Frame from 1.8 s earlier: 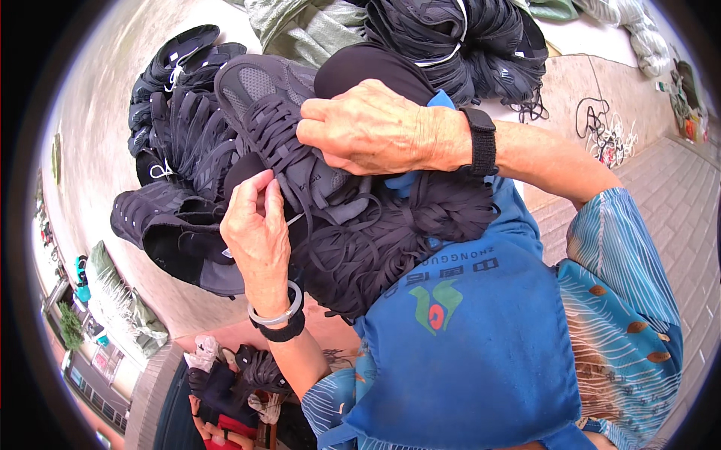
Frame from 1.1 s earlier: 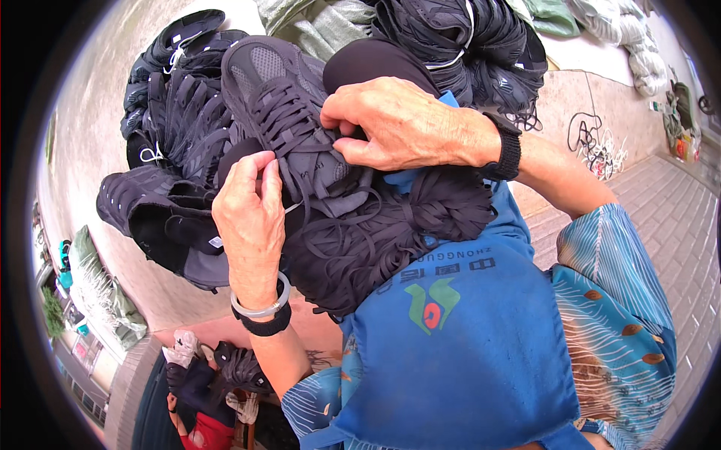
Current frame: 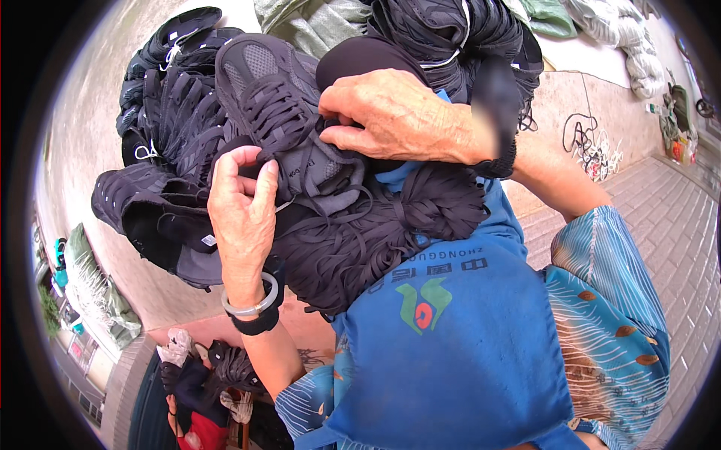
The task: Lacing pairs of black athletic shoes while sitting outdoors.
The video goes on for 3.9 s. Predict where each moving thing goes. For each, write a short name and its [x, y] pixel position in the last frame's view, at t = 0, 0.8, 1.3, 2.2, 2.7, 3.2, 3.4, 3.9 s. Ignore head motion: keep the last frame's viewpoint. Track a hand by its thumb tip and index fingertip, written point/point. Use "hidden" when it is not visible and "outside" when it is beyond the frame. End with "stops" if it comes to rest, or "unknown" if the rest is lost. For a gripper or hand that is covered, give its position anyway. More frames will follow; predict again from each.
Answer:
flat black shoelace: [288, 133] [292, 131] [290, 130] [292, 127] [287, 137] [310, 111] [287, 119] [284, 115]
left hand: [269, 166]/[256, 153] [237, 165]/[232, 155] [218, 139]/[201, 169] [226, 158]/[207, 180] [196, 194]/[192, 198] [328, 183]/[311, 194] [307, 205]/[293, 196] [291, 185]/[273, 189]
right hand: [332, 135]/[346, 117] [348, 96]/[353, 84] [351, 92]/[356, 77] [364, 84]/[363, 71] [369, 99]/[365, 88] [383, 172]/[385, 159] [354, 188]/[353, 171] [330, 188]/[328, 173]

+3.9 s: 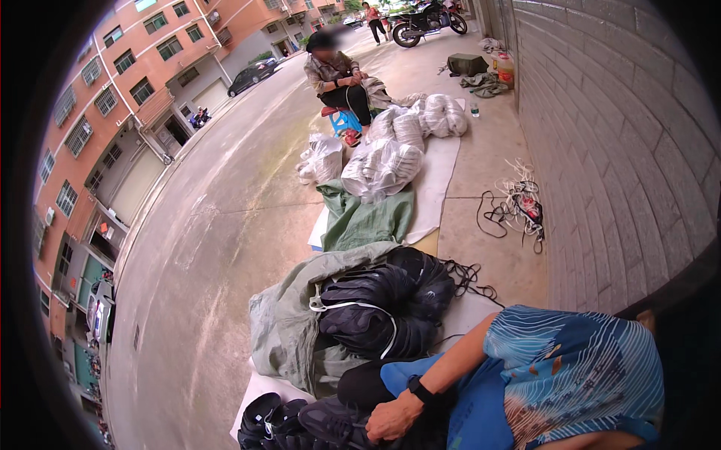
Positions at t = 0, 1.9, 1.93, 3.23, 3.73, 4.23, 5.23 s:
flat black shoelace: [345, 427] [352, 432] [352, 433] [343, 445] [342, 445] [343, 443] [352, 435]
left hand: [375, 449]/outside outside outside outside outside outside outside
right hand: [388, 438]/[383, 434] outside outside [360, 416]/[365, 422] [383, 444]/[410, 449] [373, 429]/[393, 426] [378, 413]/[379, 408]

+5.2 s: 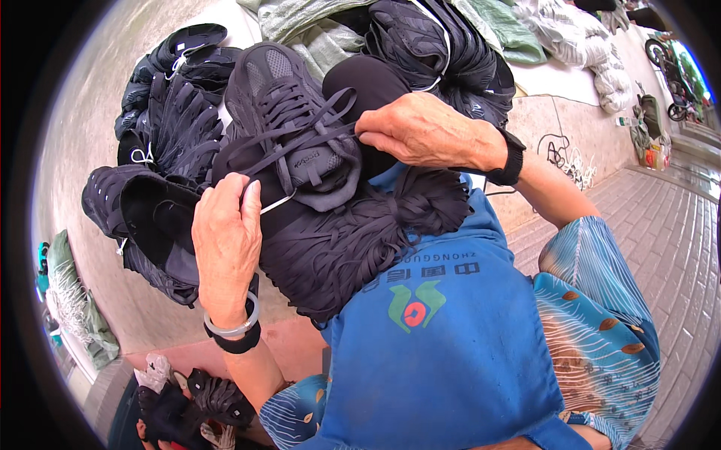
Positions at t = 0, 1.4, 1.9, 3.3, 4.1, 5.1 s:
black mesh shoe upper: [293, 124] [293, 124] [291, 121] [289, 123] [291, 122] [290, 139]
flat black shoelace: [300, 133] [294, 130] [290, 132] [292, 130] [294, 127] [269, 138]
left hand: [255, 186]/[246, 190] [259, 186]/[258, 182] [281, 199]/[279, 193] [271, 161]/[268, 164] [267, 166]/[266, 157] [258, 98]/[257, 93]
right hand: [370, 142]/[375, 136] [344, 131]/[355, 127] [343, 132]/[353, 125] [342, 135]/[349, 131] [342, 141]/[345, 132] [267, 129]/[272, 123]

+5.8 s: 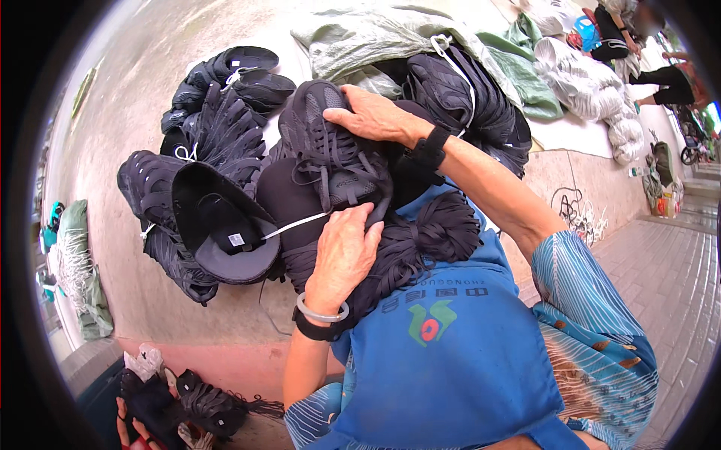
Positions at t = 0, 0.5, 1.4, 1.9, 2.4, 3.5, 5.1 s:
black mesh shoe upper: [336, 152] [339, 156] [218, 193] [223, 252] [236, 206] stops
black mesh shoe upper: hidden [286, 130] [320, 152] [327, 149] [328, 150] [319, 146] [323, 157]
left hand: [377, 225]/[369, 209] [374, 217]/[366, 234] [182, 246]/[194, 253] [217, 290]/[221, 283] [326, 190]/[316, 144] [335, 224]/[334, 180] [445, 266]/[444, 233]
right hand: [326, 115]/[343, 94] [346, 92]/[335, 99] [337, 142]/[334, 137] [349, 144]/[353, 125] [351, 153]/[358, 147] [353, 187]/[355, 167] [639, 75]/[633, 68]

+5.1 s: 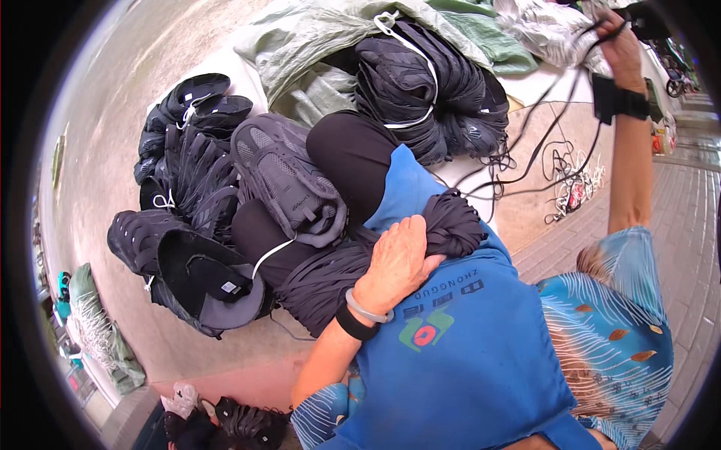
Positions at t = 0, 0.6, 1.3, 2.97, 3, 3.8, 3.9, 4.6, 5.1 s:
flat black shoelace: [546, 112] [303, 148] [370, 147] [311, 194] [310, 194] [276, 221] [273, 221] [303, 240] [329, 178]
left hand: [431, 262]/[422, 231] [250, 209]/[286, 219] [134, 284]/[165, 296] [268, 216]/[278, 224] [270, 213]/[278, 225] [291, 218]/[285, 233] [286, 216]/[282, 232] [290, 263]/[300, 261] [270, 259]/[283, 250]
right hand: [613, 17]/[605, 11] [300, 149]/[276, 131] [504, 58]/[505, 67] [354, 176]/[351, 166] [354, 175]/[354, 165] [313, 216]/[319, 197] [308, 249]/[313, 233] [327, 173]/[328, 158] [324, 129]/[316, 128]

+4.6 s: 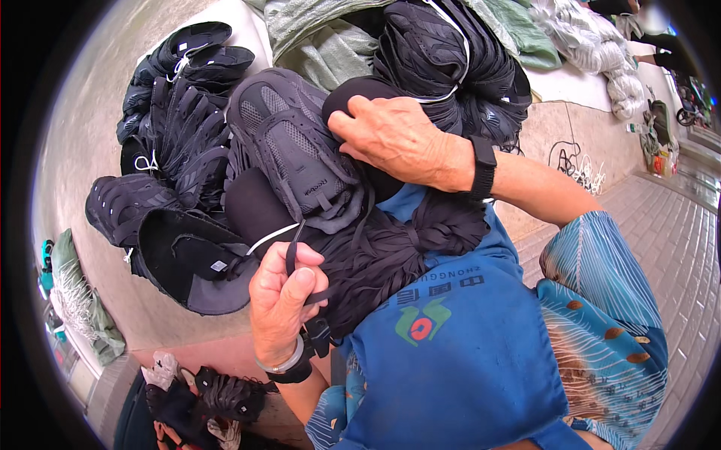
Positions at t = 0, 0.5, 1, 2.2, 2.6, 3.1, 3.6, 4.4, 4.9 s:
black mesh shoe upper: [295, 148] [295, 148] [292, 152] [290, 151] [291, 151] [290, 150] [288, 151] [280, 148] [280, 148]
flat black shoelace: [315, 231] [355, 158] [332, 201] [327, 208] [328, 210] [324, 211] [325, 211] [252, 141] [199, 193]
left hand: [303, 264]/[312, 257] [273, 250]/[287, 238] [235, 160]/[242, 148] [267, 136]/[263, 153] [267, 138]/[263, 154] [269, 142]/[263, 153] [269, 143]/[263, 152] [230, 153]/[233, 157] [204, 194]/[195, 170]
right hand: [346, 148]/[350, 131] [357, 97]/[345, 94] [294, 115]/[295, 110] [290, 117]/[298, 118] [288, 128]/[295, 129] [284, 122]/[287, 115] [284, 121]/[283, 120] [272, 120]/[262, 117] [268, 302]/[265, 295]

